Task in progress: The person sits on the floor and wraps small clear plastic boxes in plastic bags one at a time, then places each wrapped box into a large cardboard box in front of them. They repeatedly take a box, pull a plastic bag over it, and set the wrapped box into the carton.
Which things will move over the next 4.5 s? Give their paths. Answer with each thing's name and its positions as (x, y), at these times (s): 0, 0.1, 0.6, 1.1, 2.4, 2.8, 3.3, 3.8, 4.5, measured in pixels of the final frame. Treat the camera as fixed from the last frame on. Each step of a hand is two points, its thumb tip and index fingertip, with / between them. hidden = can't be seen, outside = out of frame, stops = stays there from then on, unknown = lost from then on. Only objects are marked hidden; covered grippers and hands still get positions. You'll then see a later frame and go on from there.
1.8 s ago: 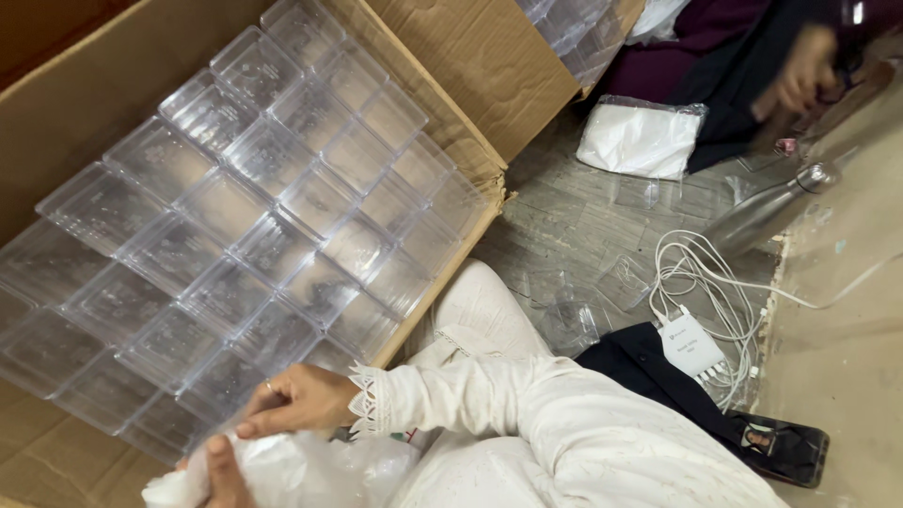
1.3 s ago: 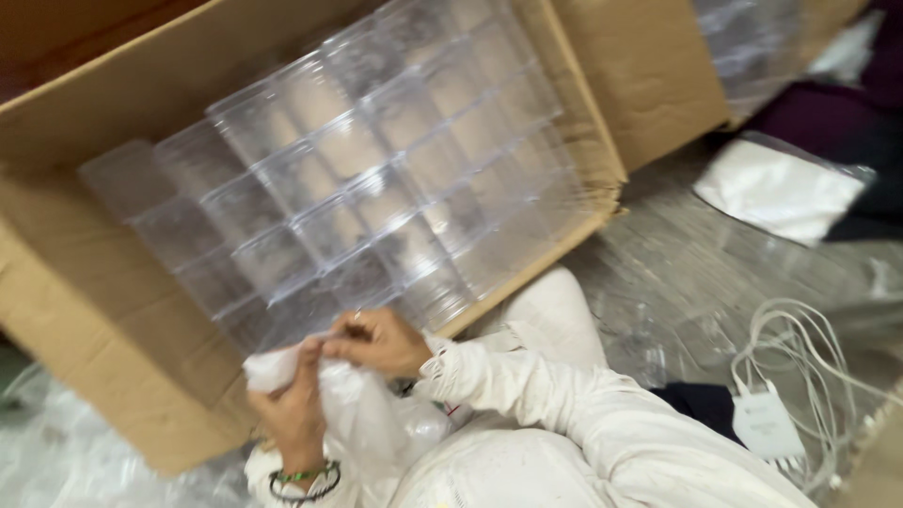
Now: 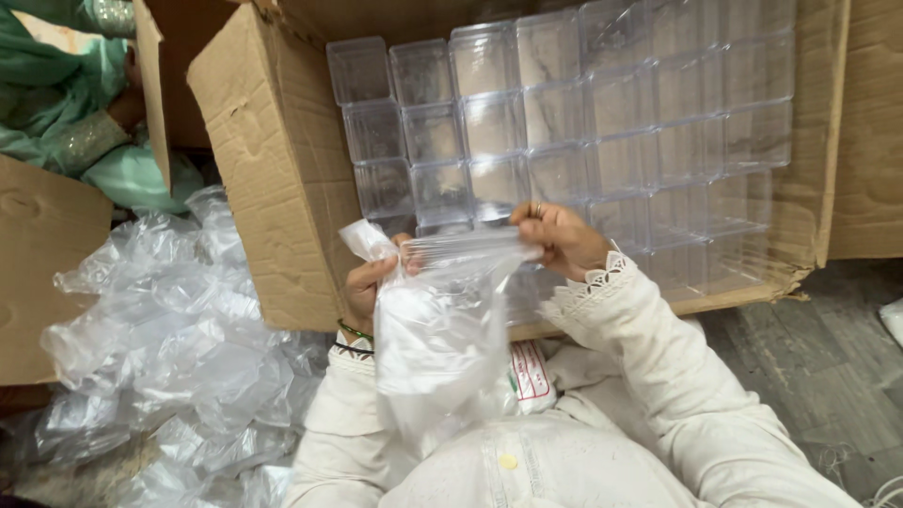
bunch of thin plastic bags: (416, 317) (420, 300) (453, 149) (457, 217) (224, 338) (455, 344) (462, 343) (458, 413) (474, 462)
clear plastic bag: (466, 289) (472, 272) (474, 68) (498, 143) hidden hidden hidden hidden hidden
small clear plastic box: hidden hidden (479, 57) (498, 135) hidden hidden hidden hidden hidden
small clear plastic box: hidden hidden hidden hidden hidden (511, 21) (508, 5) (672, 363) (801, 429)
left hand: (401, 259)/(412, 250) (412, 236)/(419, 222) (448, 26)/(453, 53) (454, 109)/(461, 119) (185, 290)/(187, 295) (470, 337)/(477, 340) (477, 334)/(483, 335) (512, 362)/(522, 364) (527, 421)/(530, 425)
right hand: (521, 229)/(513, 225) (525, 221)/(516, 211) (501, 17)/(508, 23) (518, 118)/(523, 110) (532, 56)/(543, 50) (509, 38)/(526, 26) (499, 30)/outside (653, 383)/(684, 334) (765, 410)/(839, 407)

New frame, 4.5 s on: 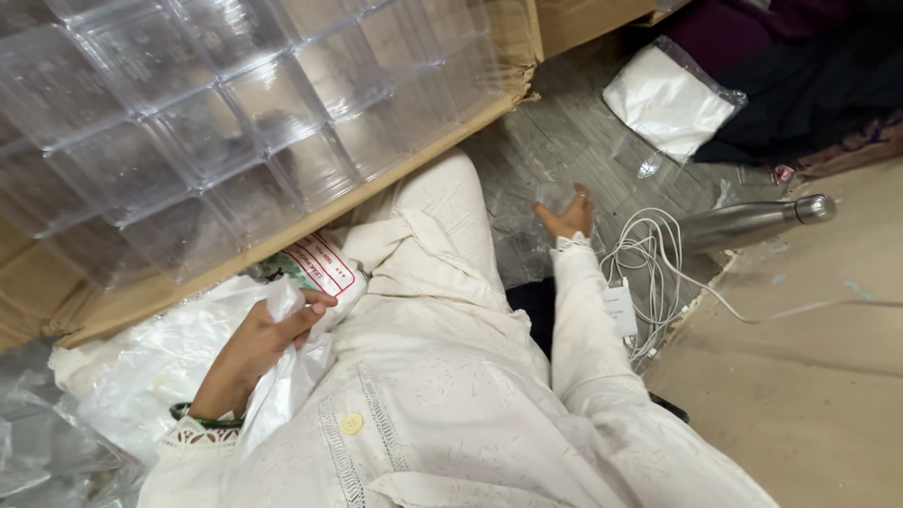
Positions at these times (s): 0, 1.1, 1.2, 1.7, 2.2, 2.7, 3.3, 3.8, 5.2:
bunch of thin plastic bags: (286, 370) (274, 379) (272, 383) (288, 381) (220, 379) (231, 405) (199, 441) (217, 423) (218, 383)
small clear plastic box: (559, 209) (508, 226) (509, 223) (516, 181) (179, 257) (186, 272) (172, 324) (197, 298) (211, 198)
left hand: (324, 308)/(334, 309) (297, 315)/(308, 314) (297, 318)/(308, 317) (313, 311)/(315, 296) (206, 305)/(164, 211) (250, 306)/(185, 217) (212, 371)/(141, 262) (214, 317)/(182, 261) (176, 295)/(185, 270)
right hand: (534, 206)/(577, 181) (497, 246)/(515, 207) (497, 242)/(517, 202) (497, 217)/(526, 153) (249, 305)/(207, 182) (245, 333)/(196, 204) (268, 356)/(160, 261) (236, 346)/(182, 239) (238, 204)/(213, 151)

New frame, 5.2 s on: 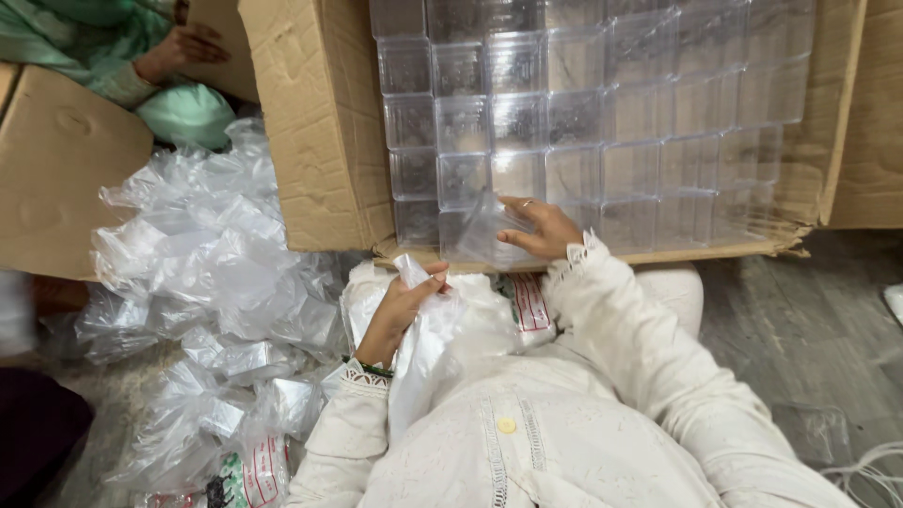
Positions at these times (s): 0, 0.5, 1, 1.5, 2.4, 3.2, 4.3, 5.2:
bunch of thin plastic bags: (423, 346) (461, 301) (461, 309) (462, 327) (455, 316) (448, 376) (344, 244) (417, 166)
small clear plastic box: (491, 230) (485, 231) (485, 231) (485, 231) (485, 240) (543, 335) hidden hidden
clear plastic bag: hidden hidden hidden (485, 297) (484, 258) (538, 314) hidden hidden
row of clear plastic boxes: hidden hidden hidden hidden hidden hidden outside (591, 71)
left hand: (439, 276)/(445, 266) (449, 237)/(449, 211) (469, 256)/(464, 253) (471, 275)/(472, 276) (462, 220)/(464, 224) (482, 295)/(498, 284) (352, 165)/(357, 163) (458, 81)/(424, 85)
right hand: (501, 241)/(504, 205) (471, 263)/(470, 236) (489, 252)/(485, 252) (500, 262)/(498, 268) (515, 213)/(521, 225) (506, 276)/(502, 284) (696, 92)/(710, 88) unknown

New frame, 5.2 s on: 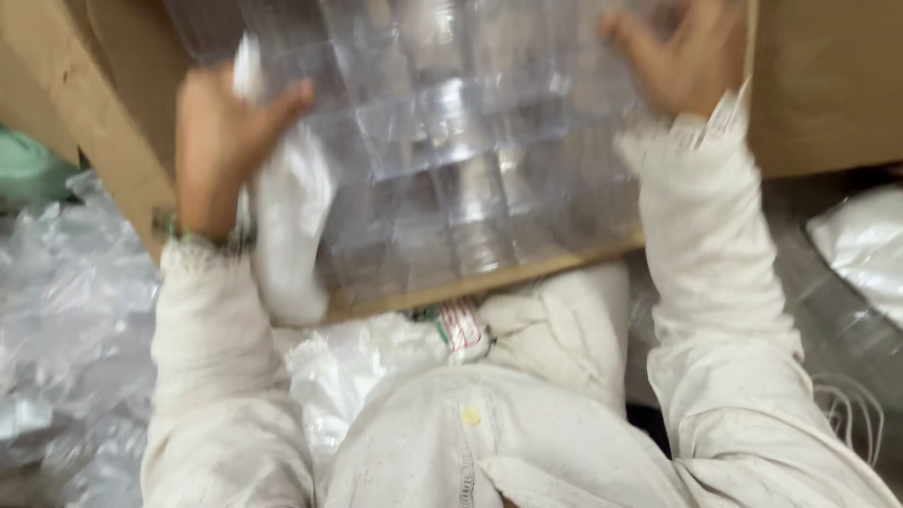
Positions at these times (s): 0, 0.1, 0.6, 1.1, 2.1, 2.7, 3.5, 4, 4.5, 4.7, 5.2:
bunch of thin plastic bags: (289, 212) (292, 297) (352, 363) (366, 345) (374, 382) (378, 383) (366, 348) (344, 414) (351, 425) (346, 416) (356, 404)
row of clear plastic boxes: (459, 71) (463, 192) (459, 261) (490, 261) stops
small clear plastic box: hidden hidden (365, 278) (361, 286) (361, 286) (361, 286) (378, 257) (335, 345) (336, 346) (335, 345) (313, 318)
clear plastic bag: hidden hidden hidden hidden (384, 349) (391, 346) (389, 295) (348, 360) (335, 362) (337, 354) (310, 320)
small clear plastic box: hidden hidden (434, 256) (370, 273) stops
left hand: (310, 104)/(272, 114) (314, 204)/(275, 225) (346, 273)/(328, 259) (341, 315)/(340, 297) (362, 320)/(368, 329) (368, 324)/(380, 326) (339, 255)/(349, 252) (289, 335)/(301, 330) (307, 340)/(315, 335) (307, 342)/(312, 333) (312, 341)/(307, 322)

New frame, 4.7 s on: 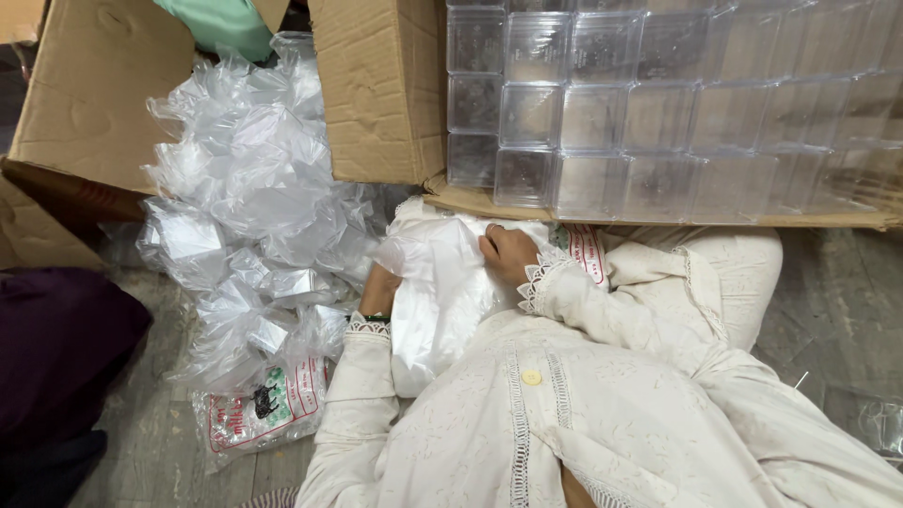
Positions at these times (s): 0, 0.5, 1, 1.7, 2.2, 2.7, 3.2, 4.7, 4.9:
bunch of thin plastic bags: (419, 332) (445, 314) (451, 309) (446, 313) (444, 318) (429, 326) (430, 337) (432, 266) (460, 253)
small clear plastic box: (440, 257) (447, 213) (460, 222) (463, 240) (453, 220) (441, 232) (438, 243) hidden hidden
clear plastic bag: (435, 268) (438, 218) (465, 232) (460, 242) (444, 212) (434, 223) (436, 244) hidden hidden
left hand: (406, 253)/(410, 248) (425, 244)/(424, 226) (449, 236)/(452, 198) (470, 266)/(449, 209) (446, 225)/(437, 196) (443, 242)/(443, 225) (445, 256)/(432, 218) (374, 183)/(380, 185) (442, 184)/(439, 169)
right hand: (480, 238)/(489, 239) (454, 220)/(455, 184) (488, 205)/(473, 206) (473, 284)/(475, 226) (462, 258)/(468, 208) (457, 276)/(450, 227) (459, 275)/(452, 229) (465, 217)/(462, 181) (472, 206)/(464, 189)

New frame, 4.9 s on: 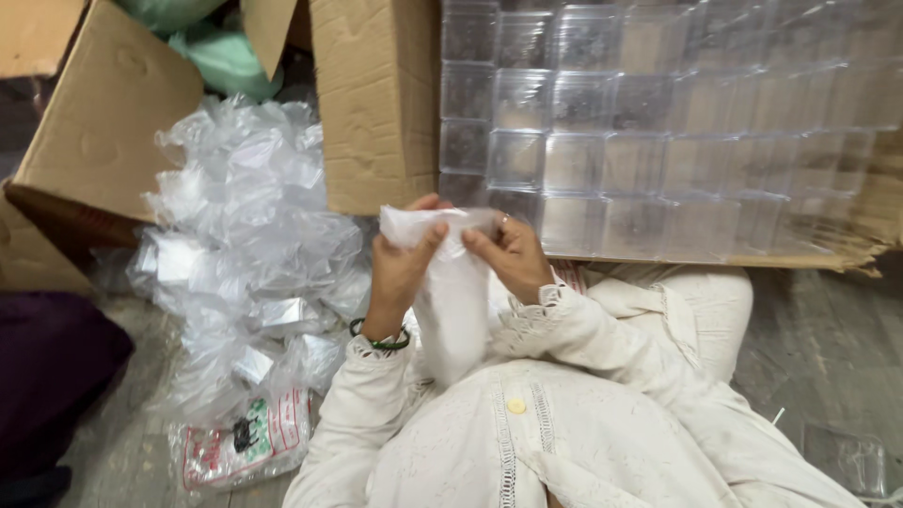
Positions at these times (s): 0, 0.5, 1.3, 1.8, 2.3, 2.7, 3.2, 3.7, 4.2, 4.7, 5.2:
bunch of thin plastic bags: (451, 289) (486, 304) (469, 322) (493, 318) (484, 332) (414, 369) (365, 365) (468, 265) (520, 286) (522, 302) (510, 326)
small clear plastic box: (514, 210) (514, 210) (514, 210) (552, 257) (522, 301) (468, 284) (347, 295) stops
clear plastic bag: hidden (512, 285) (530, 291) (540, 296) (520, 307) (467, 276) (347, 295) stops
clear plastic bag: hidden hidden hidden hidden hidden hidden hidden hidden (538, 271) (548, 287) (556, 306)
left hand: (436, 223)/(433, 208) (491, 239)/(485, 232) (494, 246)/(496, 244) (510, 239)/(516, 240) (497, 256)/(506, 252) (403, 343)/(430, 312) (331, 290)/(319, 308) (432, 219)/(432, 196) (519, 233)/(512, 218) (535, 247)/(530, 237) (528, 266)/(533, 267)
right hand: (464, 244)/(457, 228) (516, 240)/(508, 238) (584, 256)/(587, 241) (591, 247)/(588, 257) (581, 257)/(570, 266) (472, 274)/(474, 277) (489, 273)/(494, 263) (459, 283)/(454, 260) (544, 231)/(542, 219) (559, 243)/(558, 253) (596, 256)/(591, 273)

